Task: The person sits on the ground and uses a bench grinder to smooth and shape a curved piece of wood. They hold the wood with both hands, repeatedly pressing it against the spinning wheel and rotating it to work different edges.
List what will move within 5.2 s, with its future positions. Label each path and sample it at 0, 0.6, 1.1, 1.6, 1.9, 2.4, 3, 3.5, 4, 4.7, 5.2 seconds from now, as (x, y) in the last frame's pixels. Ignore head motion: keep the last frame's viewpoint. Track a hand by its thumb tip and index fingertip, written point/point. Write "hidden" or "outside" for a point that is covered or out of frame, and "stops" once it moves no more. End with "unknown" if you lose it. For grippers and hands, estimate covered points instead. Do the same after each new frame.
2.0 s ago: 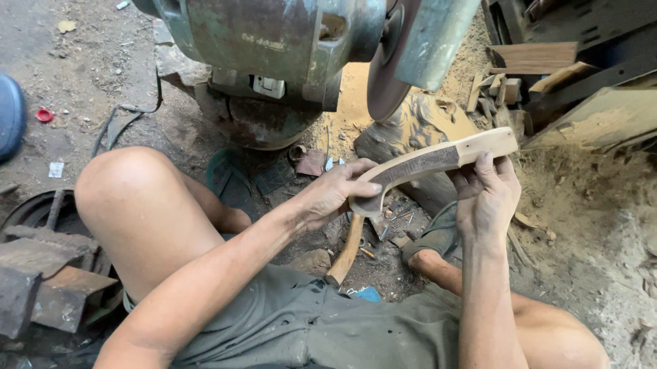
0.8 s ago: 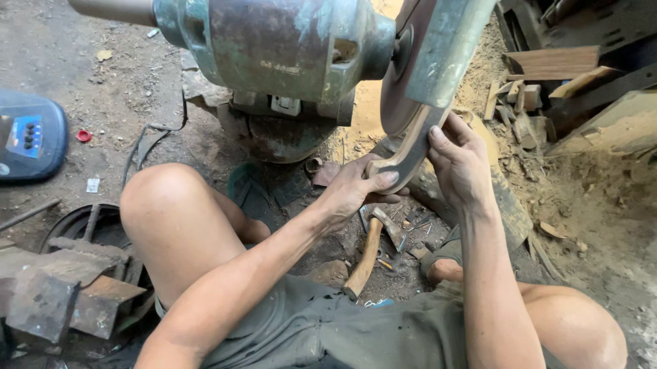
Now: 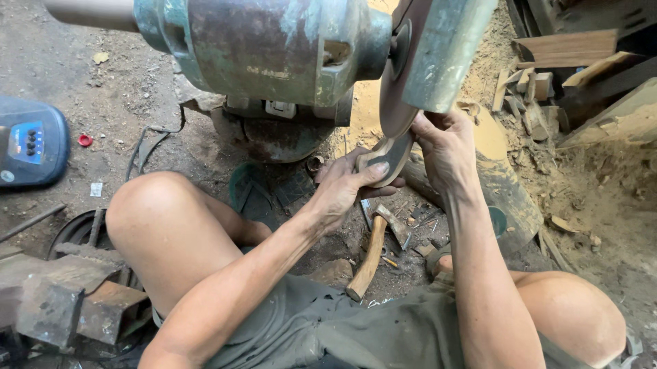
curved wooden handle piece: (398, 146) (397, 154) (399, 161) (419, 160) (422, 161) (448, 181) (399, 215) (420, 180) (422, 131) (409, 137) (406, 145)
left hand: (384, 163)/(388, 154) (380, 184)/(385, 172) (380, 195)/(386, 185) (383, 213)/(386, 198) (393, 210)/(392, 193) (371, 181)/(370, 162) (377, 168)/(379, 164) (408, 232)/(410, 226) (420, 182)/(416, 196) (413, 142)/(416, 155) (413, 152)/(414, 166)
right hand: (416, 112)/(412, 103) (407, 133)/(406, 109) (407, 148)/(407, 121) (424, 166)/(425, 145) (427, 172)/(427, 152) (451, 189)/(462, 165) (422, 218)/(409, 211) (420, 193)/(419, 178) (435, 136)/(425, 113) (421, 108)/(415, 98) (417, 112)/(409, 104)

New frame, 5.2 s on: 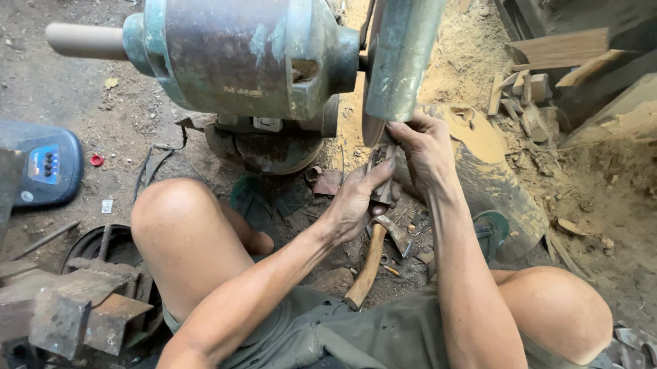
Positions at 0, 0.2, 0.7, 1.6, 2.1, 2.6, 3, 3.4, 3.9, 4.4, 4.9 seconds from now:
curved wooden handle piece: (384, 156) (382, 157) (382, 154) (397, 156) (389, 148) (388, 140) (385, 143) (380, 157) (382, 170) (382, 159) (384, 157)
left hand: (389, 163)/(393, 176) (387, 172)/(394, 183) (391, 200)/(397, 210) (410, 214)/(403, 203) (406, 178)/(402, 181) (399, 161)/(396, 165) (398, 170)/(394, 178) (394, 210)/(390, 217) (393, 225)/(392, 230) (393, 176)/(391, 186) (396, 173)/(390, 185)
right hand: (392, 123)/(385, 116) (387, 130)/(380, 123) (387, 157)/(383, 136) (410, 153)/(400, 135) (404, 121)/(397, 109) (398, 107)/(394, 95) (395, 113)/(391, 100) (389, 147)/(388, 121) (391, 162)/(390, 136) (392, 122)/(389, 111) (396, 122)/(395, 112)

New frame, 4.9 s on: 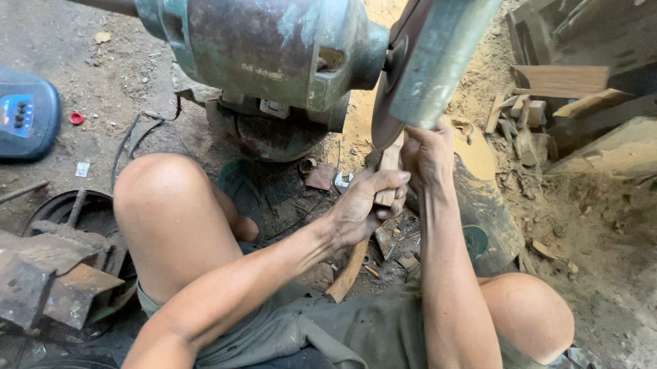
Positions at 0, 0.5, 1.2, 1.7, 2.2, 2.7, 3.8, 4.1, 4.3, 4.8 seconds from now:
curved wooden handle piece: (391, 156) (383, 172) (402, 179) (402, 154) (398, 149) (397, 150) (391, 187) (406, 188) (403, 192) (393, 198)
left hand: (402, 174)/(393, 185) (389, 229)/(387, 235) (398, 250)/(395, 231) (407, 211)/(401, 213) (408, 178)/(404, 166) (409, 175)/(403, 172) (417, 245)/(415, 243) (421, 261)/(400, 223) (417, 267)/(399, 226) (418, 276)/(419, 252)
right hand: (407, 122)/(408, 112) (393, 166)/(394, 140) (417, 190)/(413, 156) (421, 151)/(422, 121) (420, 119)/(412, 107) (411, 115)/(406, 109) (400, 180)/(394, 157) (419, 196)/(409, 173) (417, 201)/(404, 177) (406, 197)/(397, 175)

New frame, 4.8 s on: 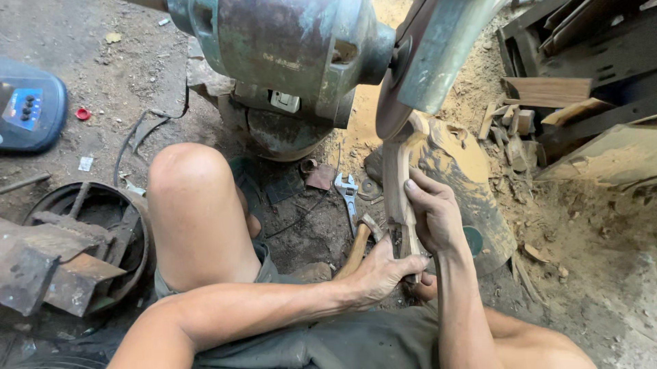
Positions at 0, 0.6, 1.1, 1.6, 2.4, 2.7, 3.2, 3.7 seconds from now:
curved wooden handle piece: (397, 187) (398, 157) (403, 152) (399, 152) (403, 196) (415, 186) (410, 180) (407, 174)
left hand: (422, 260)/(421, 239) (410, 206)/(405, 202) (411, 171)/(410, 171) (406, 175)/(404, 173) (420, 268)/(406, 231) (411, 253)/(401, 226) (406, 243)/(400, 234) (390, 231)/(382, 234)
right hand: (409, 185)/(400, 165) (414, 130)/(405, 116) (424, 113)/(425, 118) (414, 115)/(409, 111) (408, 196)/(406, 175) (418, 190)/(416, 167) (423, 183)/(417, 160) (416, 178)/(411, 154)

